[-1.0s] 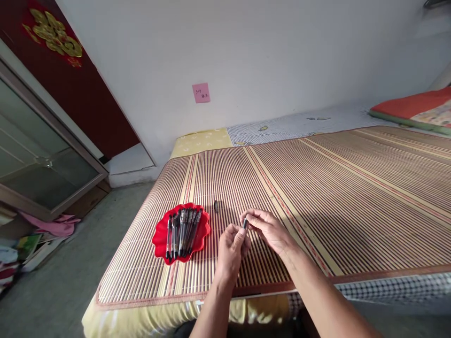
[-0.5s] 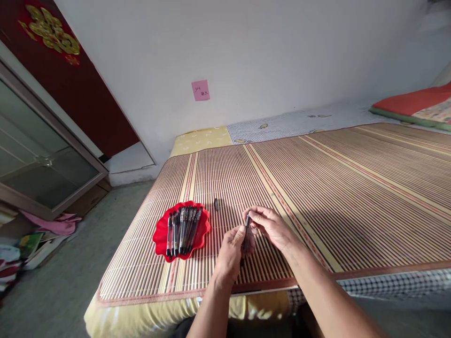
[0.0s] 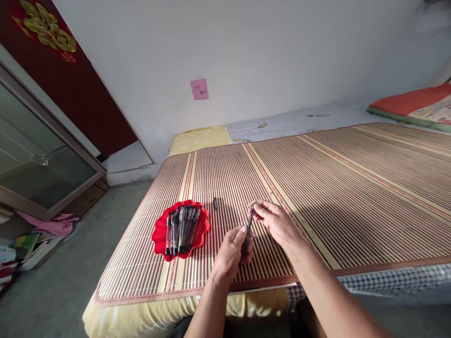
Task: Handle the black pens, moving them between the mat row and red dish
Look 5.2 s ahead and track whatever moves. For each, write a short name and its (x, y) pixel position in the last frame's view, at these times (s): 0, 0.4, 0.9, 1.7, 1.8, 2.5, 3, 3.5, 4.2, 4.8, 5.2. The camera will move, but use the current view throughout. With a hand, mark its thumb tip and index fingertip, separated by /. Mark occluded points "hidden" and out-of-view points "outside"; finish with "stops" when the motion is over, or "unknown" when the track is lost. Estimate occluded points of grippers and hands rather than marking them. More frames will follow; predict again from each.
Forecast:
black pen with clear barrel: (245, 242) (238, 229) (230, 228) (219, 227) (218, 227) stops
thin pen refill: (250, 218) (274, 212) (234, 232) (245, 235) (245, 235) (246, 228) (247, 222) (246, 222) (249, 222) (241, 226) (233, 235)
left hand: (249, 224)/(252, 237) (243, 222)/(242, 228) (224, 234)/(227, 226) (223, 243)/(225, 225) (222, 243)/(223, 226) (244, 235)/(250, 231) (249, 223)/(255, 225) (250, 222)/(253, 221) (249, 224)/(255, 221) (248, 226)/(248, 232) (241, 229)/(238, 238)
right hand: (252, 205)/(249, 208) (276, 191)/(275, 195) (227, 219)/(226, 215) (228, 208)/(220, 205) (225, 208)/(219, 205) (256, 218)/(253, 220) (248, 223)/(247, 220) (258, 204)/(252, 206) (258, 209)/(250, 213) (246, 212)/(241, 212) (236, 224)/(236, 224)

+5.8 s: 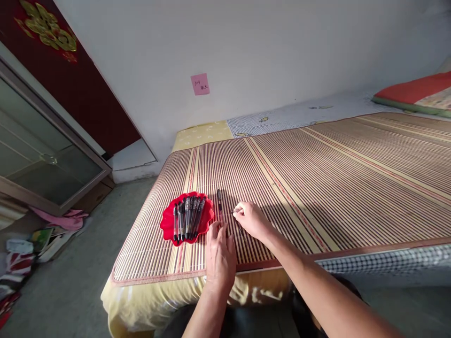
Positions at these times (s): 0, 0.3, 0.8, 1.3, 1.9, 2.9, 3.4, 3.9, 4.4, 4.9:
thin pen refill: (244, 228) (248, 231) (240, 232) (230, 228) hidden hidden hidden hidden hidden hidden
black pen with clear barrel: hidden hidden hidden hidden (176, 223) (177, 218) (199, 199) (251, 210) (267, 231) (276, 244)
clear and black pen cap: hidden hidden hidden hidden hidden hidden (199, 190) (252, 199) (298, 177) (238, 193)
left hand: (227, 234)/(230, 224) (227, 234)/(231, 223) (226, 234)/(232, 221) (224, 235)/(230, 219) (225, 233)/(229, 221) (185, 216)/(180, 219) (205, 207)/(205, 212) (254, 211)/(251, 219) (273, 226)/(272, 234) (274, 245)/(279, 250)
right hand: (236, 214)/(235, 217) (256, 236)/(237, 221) (242, 241)/(231, 230) (234, 234)/(225, 228) (232, 234)/(219, 223) (232, 223)/(229, 218) (240, 206)/(236, 204) (250, 198)/(249, 200) (294, 173)/(294, 177) (237, 192)/(234, 190)

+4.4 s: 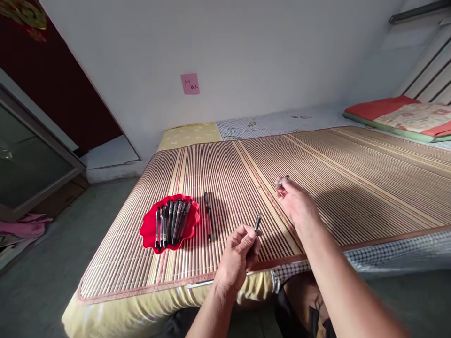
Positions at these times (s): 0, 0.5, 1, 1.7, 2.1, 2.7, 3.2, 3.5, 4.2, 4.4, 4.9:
black pen with clear barrel: (254, 235) (263, 249) (253, 244) stops
clear and black pen cap: (283, 181) (225, 196) (214, 196) (215, 196) (214, 194) (205, 190) (206, 189) (207, 191) (210, 196) (211, 197) (214, 197)
left hand: (259, 230)/(258, 237) (260, 250)/(265, 254) (251, 243)/(260, 247) stops
right hand: (280, 177)/(279, 181) (225, 195)/(222, 192) (217, 195)/(213, 195) (215, 204)/(211, 195) (213, 196)/(210, 193) (205, 197)/(205, 193) (204, 196)/(205, 192) (202, 195)/(205, 192) (205, 197)/(206, 195) (210, 190)/(210, 191) (216, 203)/(208, 196)

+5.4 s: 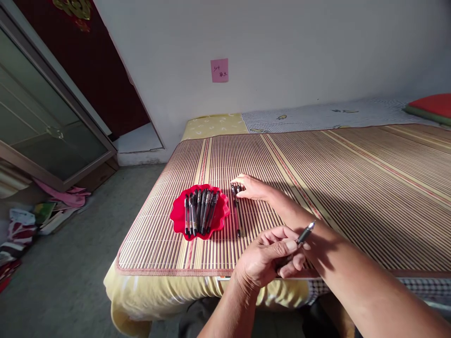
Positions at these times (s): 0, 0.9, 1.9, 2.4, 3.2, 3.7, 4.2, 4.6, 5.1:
black pen with clear barrel: (297, 242) (296, 243) (299, 242) (298, 243) (268, 221) (275, 226) (276, 223) (278, 228) (279, 230)
left hand: (297, 243)/(304, 247) (296, 241)/(304, 246) (297, 242)/(303, 246) (298, 241)/(303, 246) (275, 218)/(266, 219) (285, 219)/(271, 228) (286, 217)/(275, 225) (286, 216)/(280, 228) (289, 218)/(281, 229)
right hand: (238, 196)/(230, 185) (234, 195)/(227, 188) (237, 190)/(230, 181) (244, 195)/(233, 188) (270, 182)/(262, 190) (275, 200)/(272, 207) (276, 201)/(270, 205) (279, 204)/(272, 207) (279, 202)/(274, 206)

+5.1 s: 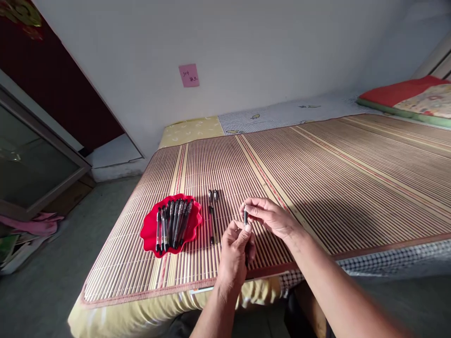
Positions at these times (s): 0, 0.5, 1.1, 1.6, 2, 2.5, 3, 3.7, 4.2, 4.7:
black pen with clear barrel: (246, 235) (252, 248) (232, 223) (229, 219) (227, 219) (225, 221) (223, 218) (219, 217) stops
thin pen refill: hidden (258, 209) (238, 219) (237, 226) (234, 228) (232, 232) (229, 234) (224, 231) stops
left hand: (251, 223)/(249, 233) (257, 226)/(263, 239) (240, 223)/(230, 211) (236, 238)/(240, 226) (232, 242)/(238, 231) (228, 243)/(230, 234) (225, 243)/(229, 231) (223, 239)/(225, 229) (215, 246)/(217, 226) (215, 243)/(220, 225)
right hand: (244, 208)/(242, 211) (261, 187)/(260, 190) (230, 205)/(232, 209) (234, 215)/(228, 210) (231, 225)/(224, 216) (232, 235)/(222, 222) (232, 243)/(222, 229) (227, 241)/(220, 230) (227, 245)/(219, 226) (227, 242)/(217, 226)

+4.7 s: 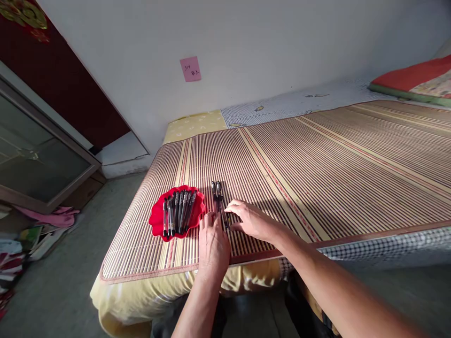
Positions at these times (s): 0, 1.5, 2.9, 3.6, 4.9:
black pen with clear barrel: (166, 218) (166, 218) (165, 209) (233, 199) (197, 196)
clear and black pen cap: hidden hidden hidden (239, 188) (236, 179)
left hand: (217, 230)/(223, 214) (228, 226)/(231, 215) (174, 210)/(173, 215) (240, 199)/(237, 208) (198, 191)/(205, 194)
right hand: (230, 229)/(220, 214) (230, 220)/(225, 213) (235, 205)/(232, 205) (238, 186)/(236, 190) (230, 184)/(237, 183)

